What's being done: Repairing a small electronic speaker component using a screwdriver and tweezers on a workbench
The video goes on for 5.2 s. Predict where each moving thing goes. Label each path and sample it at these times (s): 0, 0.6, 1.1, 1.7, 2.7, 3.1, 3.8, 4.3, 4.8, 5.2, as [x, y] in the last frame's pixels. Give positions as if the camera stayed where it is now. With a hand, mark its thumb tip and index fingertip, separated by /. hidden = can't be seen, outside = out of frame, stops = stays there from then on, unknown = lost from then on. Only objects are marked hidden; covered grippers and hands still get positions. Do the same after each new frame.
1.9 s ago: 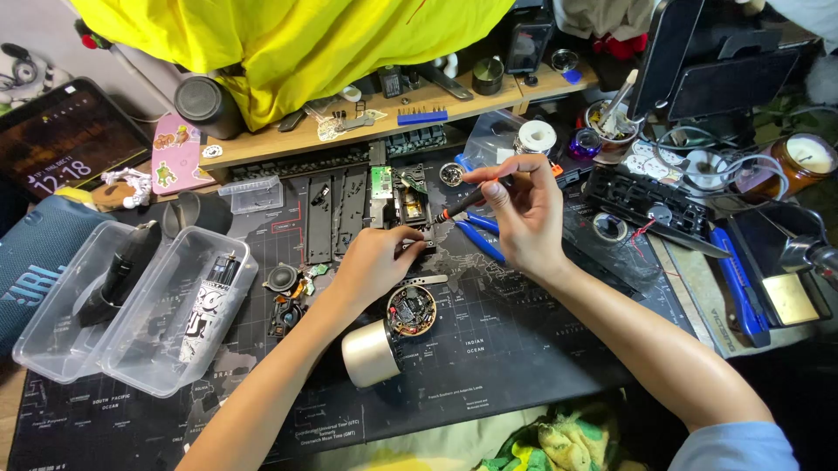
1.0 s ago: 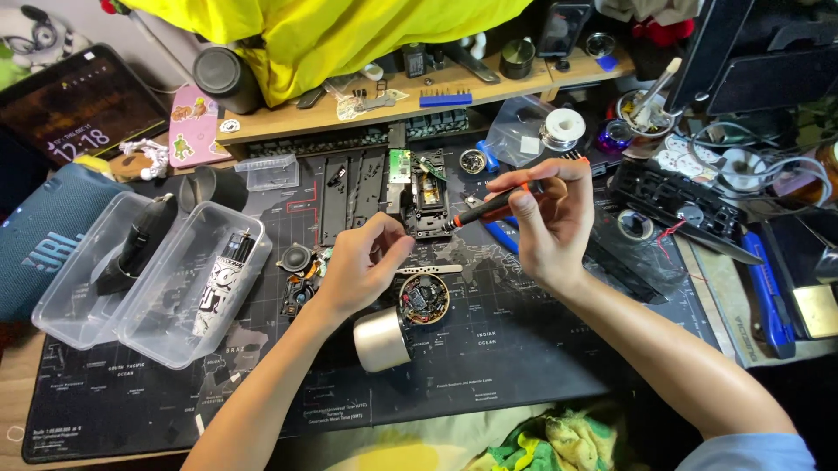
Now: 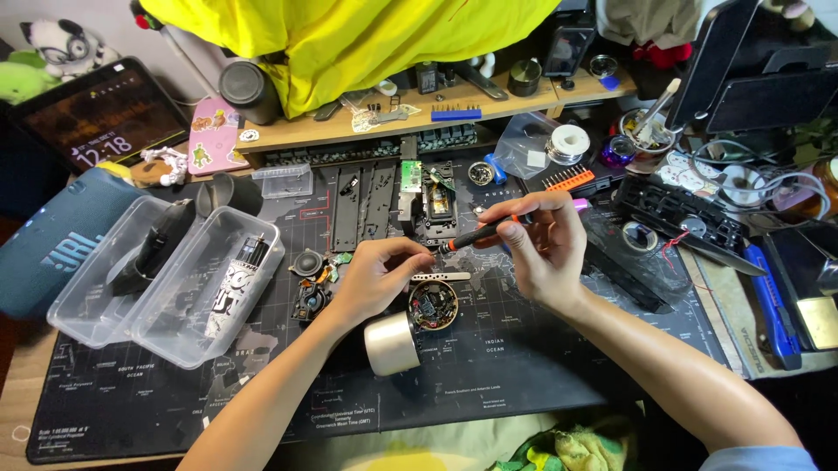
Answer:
black and orange screwdriver: [483, 233] [477, 230] [478, 230] [477, 233] [468, 229] [463, 237] [487, 210] [477, 227] [455, 275] [454, 278]
silver cylindrical speaker body: [390, 344] [390, 344] [390, 344] [390, 344] [390, 344] [390, 344] [390, 344] [396, 361] stops
round gold speaker cap: [432, 305] [432, 305] [432, 305] [432, 305] [432, 305] [432, 305] [438, 311] [399, 295] [390, 298] [390, 295]
round black circuit board: [431, 304] [431, 304] [431, 304] [431, 304] [431, 304] [431, 304] [438, 311] [403, 297] stops
left hand: [431, 254]/[436, 257] [430, 256]/[434, 262] [429, 256]/[434, 263] [433, 261]/[433, 263] [433, 264]/[429, 262] [422, 281]/[421, 279] [416, 305]/[419, 295] [384, 303]/[407, 275] [382, 319]/[403, 275] [380, 313]/[406, 275]
right hand: [506, 222]/[517, 213] [502, 213]/[513, 203] [504, 209]/[514, 199] [498, 214]/[511, 198] [456, 246]/[489, 187] [451, 257]/[475, 199] [475, 218]/[510, 177] [461, 230]/[492, 210] [437, 284]/[471, 277] [437, 283]/[459, 282]

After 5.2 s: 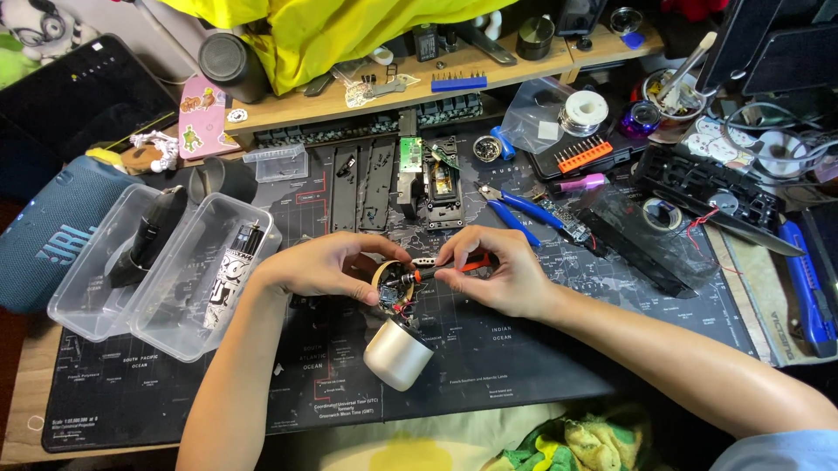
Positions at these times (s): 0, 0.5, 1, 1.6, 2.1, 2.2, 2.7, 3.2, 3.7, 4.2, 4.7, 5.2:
black and orange screwdriver: [454, 267] [457, 259] [483, 215] [487, 211] [487, 209] [487, 210] [487, 211] [487, 209] [479, 217] [516, 175] [521, 170] [520, 165]
silver cylindrical speaker body: [397, 356] [396, 356] [394, 345] [399, 344] [369, 336] stops
round gold speaker cap: [389, 283] [387, 279] [373, 276] [357, 262] [339, 248] [337, 247] [346, 250] stops
round black circuit board: [395, 288] [393, 287] [377, 300] [370, 279] [362, 289] stops
left hand: [379, 304]/[406, 261] [378, 303]/[403, 261] [371, 300]/[397, 255] [358, 281]/[384, 245] [349, 229]/[368, 226] [347, 218]/[364, 221] [361, 218]/[366, 225] [389, 238]/[372, 229] [411, 237]/[408, 235] [427, 227]/[424, 229] [440, 219]/[437, 221] [372, 236]/[368, 235]
right hand: [437, 272]/[460, 271] [442, 260]/[458, 257] [461, 216]/[481, 208] [468, 209]/[485, 203] [468, 204]/[482, 200] [469, 204]/[483, 200] [471, 203]/[484, 198] [472, 202]/[484, 197] [461, 211]/[473, 209] [503, 160]/[516, 162] [504, 157]/[519, 159] [503, 169]/[546, 113]

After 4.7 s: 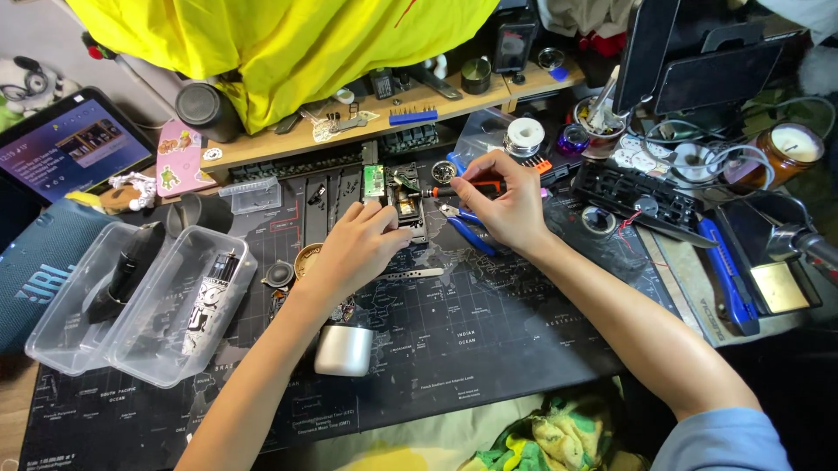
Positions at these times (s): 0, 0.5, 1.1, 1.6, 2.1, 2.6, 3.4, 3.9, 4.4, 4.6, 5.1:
black and orange screwdriver: [469, 188] [466, 184] [444, 285] [480, 292] [516, 299] [516, 299] hidden hidden hidden hidden hidden
silver cylindrical speaker body: [343, 351] [343, 351] [343, 351] [343, 351] [343, 351] [343, 351] [387, 308] [401, 283] [401, 290] stops
round black circuit board: [342, 311] [342, 311] [342, 311] [342, 311] hidden hidden [400, 255] [412, 238] [414, 258] [410, 265] [412, 272]
left hand: [405, 237]/[402, 238] [342, 255]/[338, 255] [349, 260]/[344, 257] [351, 260]/[352, 257] [400, 236]/[404, 236] [398, 270]/[394, 263] [401, 329]/[387, 271] [400, 310]/[395, 236] [400, 278]/[399, 270] [398, 277]/[393, 273] [396, 281]/[391, 277]
right hand: [452, 177]/[465, 179] [450, 188]/[483, 139] [431, 294]/[409, 270] [450, 285]/[444, 273] [447, 272]/[444, 261] [449, 270]/[439, 253] [423, 255]/[390, 228] [410, 254]/[407, 224] [406, 274]/[410, 247] [418, 235]/[410, 246] [426, 239]/[418, 255]

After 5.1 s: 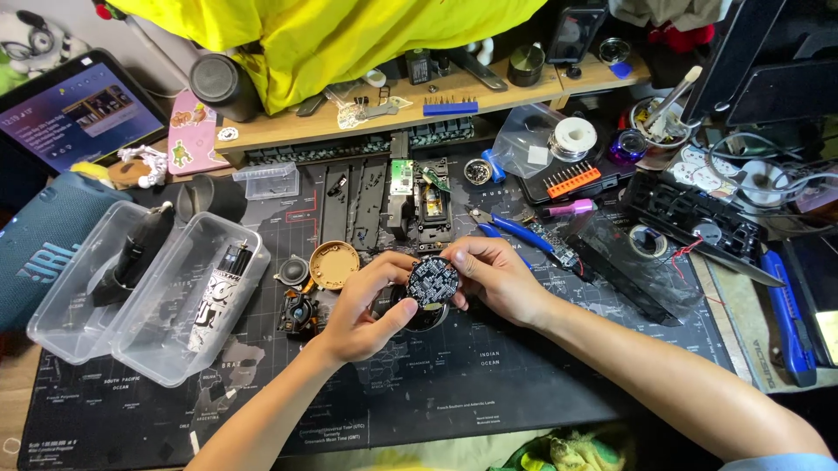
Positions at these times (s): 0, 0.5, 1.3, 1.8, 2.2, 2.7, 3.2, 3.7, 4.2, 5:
round black circuit board: [432, 281] [435, 288] [436, 305] [435, 312] [428, 315] [421, 325] stops
left hand: [418, 301]/[412, 294] [423, 311]/[412, 300] [431, 330]/[420, 316] [444, 340]/[440, 298] [440, 332]/[424, 295] [443, 334]/[425, 306] stops
right hand: [452, 251]/[442, 267] [449, 254]/[442, 272] [446, 261]/[445, 287] [449, 270]/[449, 291] [449, 274]/[446, 290] [445, 280]/[447, 293] stops

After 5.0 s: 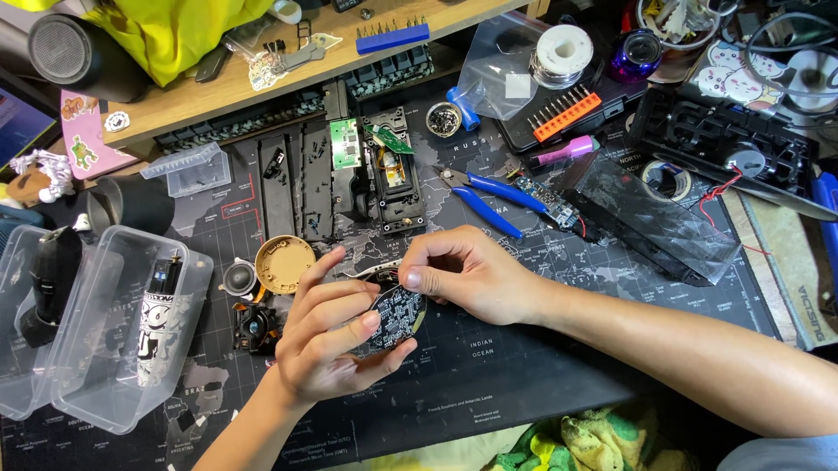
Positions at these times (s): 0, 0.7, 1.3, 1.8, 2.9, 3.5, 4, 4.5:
silver cylindrical speaker body: hidden [379, 301] [379, 326] [361, 314] [347, 296] [353, 302] [351, 302] [334, 287]
round black circuit board: [393, 319] [396, 315] [373, 302] [374, 291] [409, 271] [409, 263] [407, 263] [385, 253]
left hand: [410, 345]/[372, 326] [407, 343]/[371, 324] [385, 330]/[347, 295] [394, 339]/[349, 289] [374, 306]/[319, 247] [372, 297]/[354, 269] [373, 294]/[350, 268] [355, 284]/[321, 244]
right hand: [402, 277]/[411, 292] [410, 263]/[403, 287] [408, 258]/[394, 277] [389, 336]/[377, 256] [420, 306]/[366, 221] [407, 308]/[371, 223] [408, 309]/[371, 219] [414, 284]/[379, 238]

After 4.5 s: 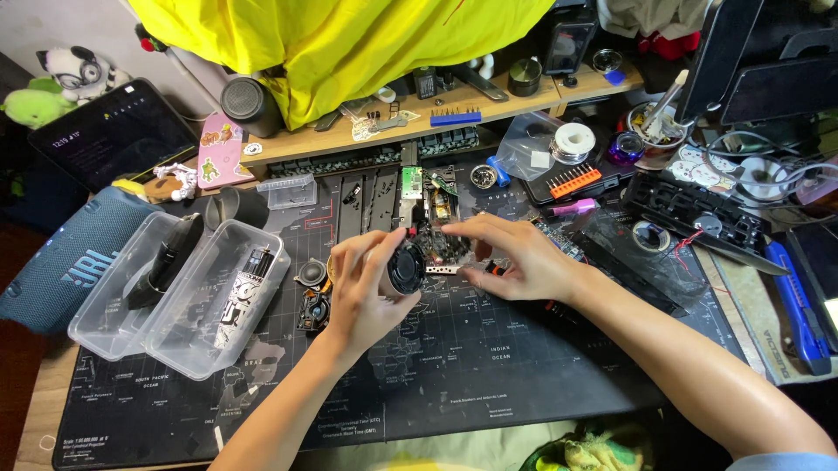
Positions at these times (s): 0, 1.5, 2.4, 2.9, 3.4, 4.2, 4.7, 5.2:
silver cylindrical speaker body: [401, 271] [399, 263] [363, 251] [418, 299] [426, 307] stops
round gold speaker cap: [335, 267] [335, 267] [335, 267] [335, 267] [335, 267] [335, 267] [355, 264] [367, 242]
round black circuit board: [445, 246] [444, 242] [362, 199] [467, 272] [485, 290] [475, 287] [469, 283] [459, 275]
left hand: [411, 278]/[404, 231] [417, 284]/[400, 223] [396, 261]/[334, 196] [448, 330]/[415, 244] [453, 345]/[427, 247] [449, 337]/[445, 250] [361, 249]/[346, 235] [351, 234]/[345, 230]
right hand: [461, 274]/[445, 231] [462, 261]/[447, 223] [464, 252]/[441, 226] [477, 280]/[471, 269] [468, 232]/[452, 264] [458, 258]/[464, 269] [478, 212]/[477, 235] [471, 284]/[455, 252]

